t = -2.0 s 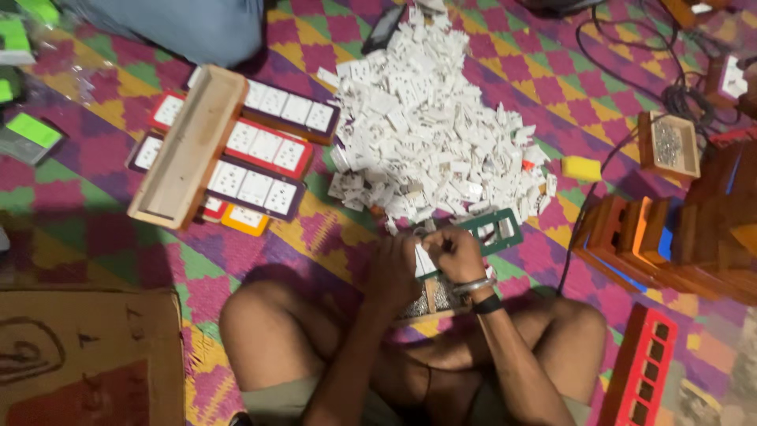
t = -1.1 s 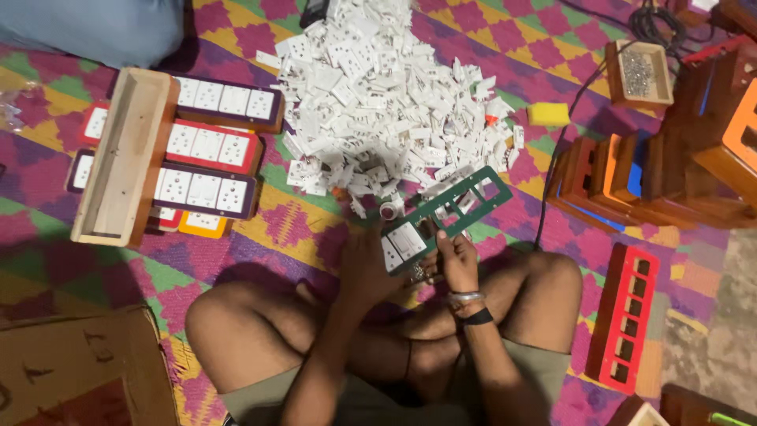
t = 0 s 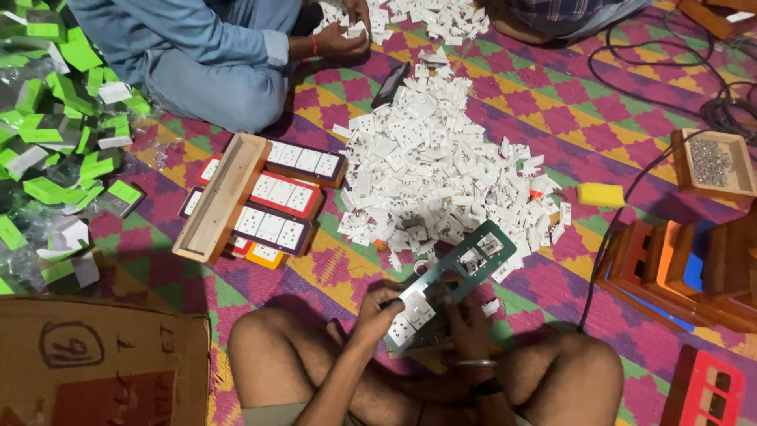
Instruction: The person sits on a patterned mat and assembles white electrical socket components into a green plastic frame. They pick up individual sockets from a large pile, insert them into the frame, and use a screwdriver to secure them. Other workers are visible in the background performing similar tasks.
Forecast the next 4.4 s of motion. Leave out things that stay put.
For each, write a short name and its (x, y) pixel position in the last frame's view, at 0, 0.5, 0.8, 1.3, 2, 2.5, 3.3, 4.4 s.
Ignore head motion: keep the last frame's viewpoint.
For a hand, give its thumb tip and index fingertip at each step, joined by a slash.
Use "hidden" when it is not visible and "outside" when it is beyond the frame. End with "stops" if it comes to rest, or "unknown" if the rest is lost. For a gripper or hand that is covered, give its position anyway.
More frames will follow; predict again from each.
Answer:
green plastic switchboard frame with white sockets: (450, 286) (448, 278) (452, 272) (456, 283) (411, 256) (403, 255) (406, 252) (405, 245)
left hand: (409, 297)/(411, 292) (410, 295)/(402, 274) (429, 365)/(434, 309) (427, 340)/(437, 309) (373, 290)/(384, 271) (368, 285)/(386, 272) (371, 283)/(385, 265) (370, 276)/(380, 261)
right hand: (446, 294)/(446, 292) (448, 285)/(447, 276) (442, 292)/(440, 281) (461, 300)/(458, 303) (430, 365)/(447, 352) (413, 384)/(430, 361) (407, 388)/(419, 355) (353, 420)/(360, 382)

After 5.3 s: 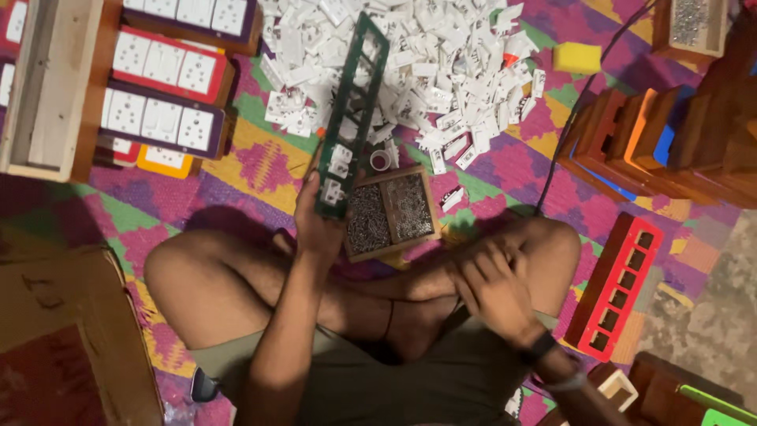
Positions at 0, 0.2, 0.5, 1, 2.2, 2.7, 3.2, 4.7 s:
green plastic switchboard frame with white sockets: (352, 115) (366, 121) (375, 120) (388, 129) (386, 138) (402, 139) (412, 146) (404, 150)
left hand: (312, 175)/(328, 151) (324, 176)/(337, 150) (333, 176)/(345, 153) (339, 179)/(354, 161) (341, 179)/(357, 159) (349, 181)/(370, 171) (363, 185)/(384, 178) (359, 185)/(377, 180)
right hand: (458, 283)/(455, 263) (421, 222)/(417, 212) (406, 222)/(405, 220) (406, 223)/(403, 219) (404, 218)/(405, 217) (412, 187)/(407, 184) (408, 185)/(404, 184) (399, 190)/(405, 184)

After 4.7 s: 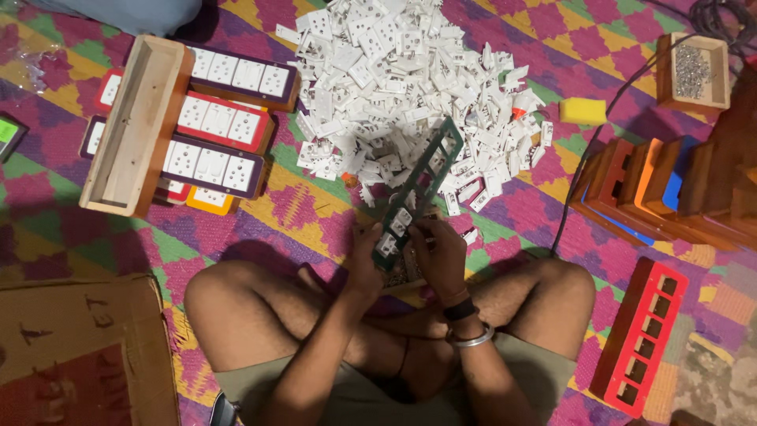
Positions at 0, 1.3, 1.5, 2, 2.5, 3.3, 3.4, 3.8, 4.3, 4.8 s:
green plastic switchboard frame with white sockets: (418, 193) (426, 196) (415, 193) (423, 196) (423, 197) (420, 195) (413, 193) (396, 182) (396, 176) (394, 175)
left hand: (376, 223)/(393, 219) (381, 221)/(400, 220) (373, 214)/(395, 213) (380, 217)/(402, 216) (381, 218)/(402, 215) (374, 218)/(400, 216) (366, 217)/(393, 215) (354, 211)/(379, 204) (349, 208)/(376, 202) (348, 208)/(376, 203)
right hand: (412, 228)/(418, 222) (423, 218)/(420, 227) (420, 221)/(419, 223) (423, 218)/(422, 224) (424, 217)/(426, 220) (421, 219)/(425, 215) (416, 226)/(420, 206) (409, 226)/(409, 200) (411, 254)/(407, 242) (407, 260)/(412, 257)

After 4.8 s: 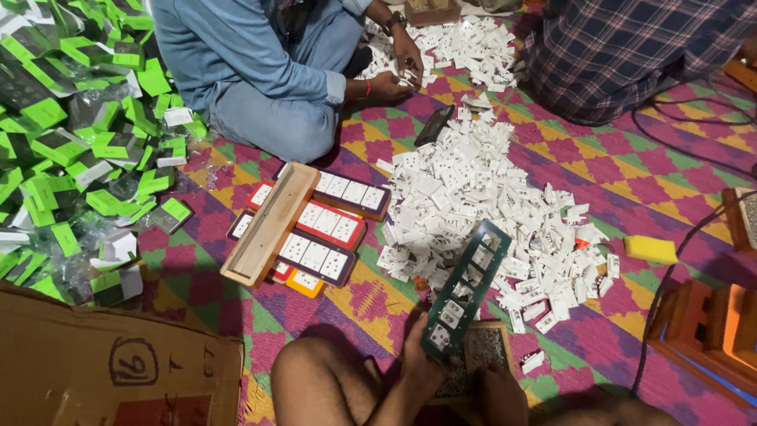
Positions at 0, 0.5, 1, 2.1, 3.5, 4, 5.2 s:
green plastic switchboard frame with white sockets: (466, 290) (468, 292) (486, 296) (486, 303) (464, 291) (477, 292) (481, 305)
left hand: (422, 313)/(447, 313) (424, 311)/(450, 312) (436, 318)/(456, 318) (444, 322)/(453, 314) (420, 314)/(444, 307) (434, 319)/(454, 315) (445, 323)/(460, 321)
right hand: (470, 377)/(476, 376) (477, 370)/(479, 368) (486, 338)/(480, 335) (475, 340)/(479, 343) (484, 357)/(476, 345) (477, 371)/(478, 370) (515, 354)/(512, 349)

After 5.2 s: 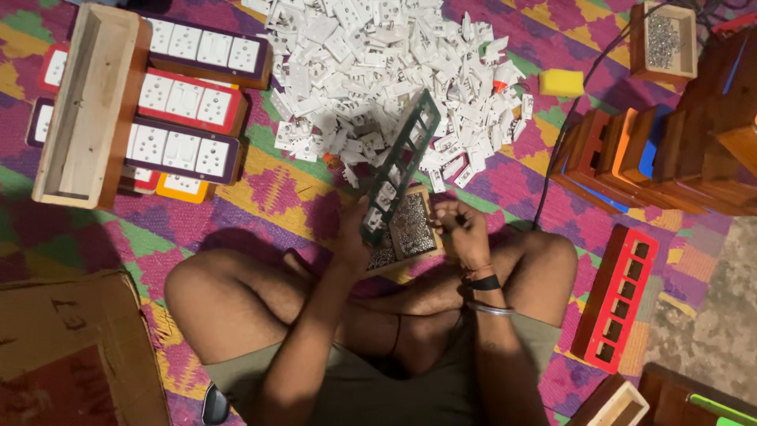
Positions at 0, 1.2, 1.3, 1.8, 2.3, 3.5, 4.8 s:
green plastic switchboard frame with white sockets: (400, 167) (430, 179) (429, 179) (427, 176) (431, 176) (431, 183) (393, 161)
left hand: (363, 194)/(379, 189) (392, 211)/(402, 193) (394, 212)/(404, 192) (392, 215)/(404, 193) (393, 215)/(403, 195) (392, 217)/(404, 200) (350, 194)/(362, 184)
right hand: (437, 209)/(433, 205) (416, 196)/(416, 193) (418, 198)/(420, 195) (412, 202)/(416, 196) (420, 199)/(419, 198) (416, 197)/(429, 201) (409, 231)/(411, 217)

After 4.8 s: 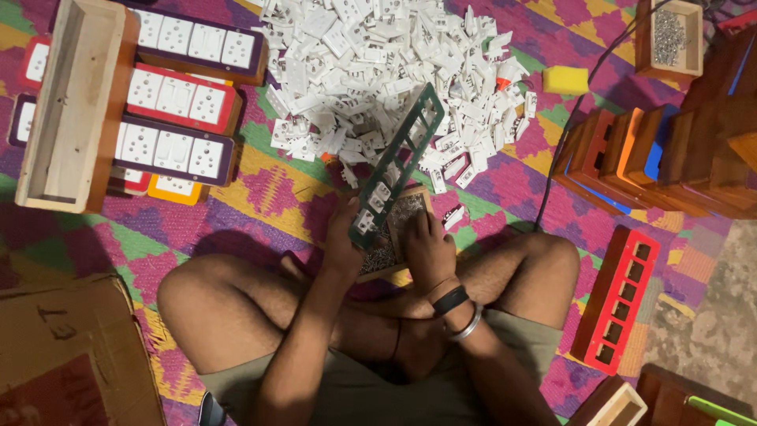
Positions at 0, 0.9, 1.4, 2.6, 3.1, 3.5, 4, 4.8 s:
green plastic switchboard frame with white sockets: (396, 166) (410, 178) (415, 179) (429, 185) (425, 185) (422, 183) (424, 185) (432, 183)
left hand: (352, 200)/(364, 188) (370, 205)/(381, 194) (377, 206)/(384, 200) (392, 214)/(398, 210) (394, 217)/(399, 211) (390, 215)/(397, 198) (394, 216)/(396, 210) (395, 219)/(402, 208)
right hand: (411, 236)/(414, 222) (423, 245)/(418, 243) (421, 231)/(420, 227) (405, 218)/(410, 214) (406, 208)/(412, 209) (401, 214)/(405, 213) (405, 215)/(407, 213) (415, 208)/(426, 210)

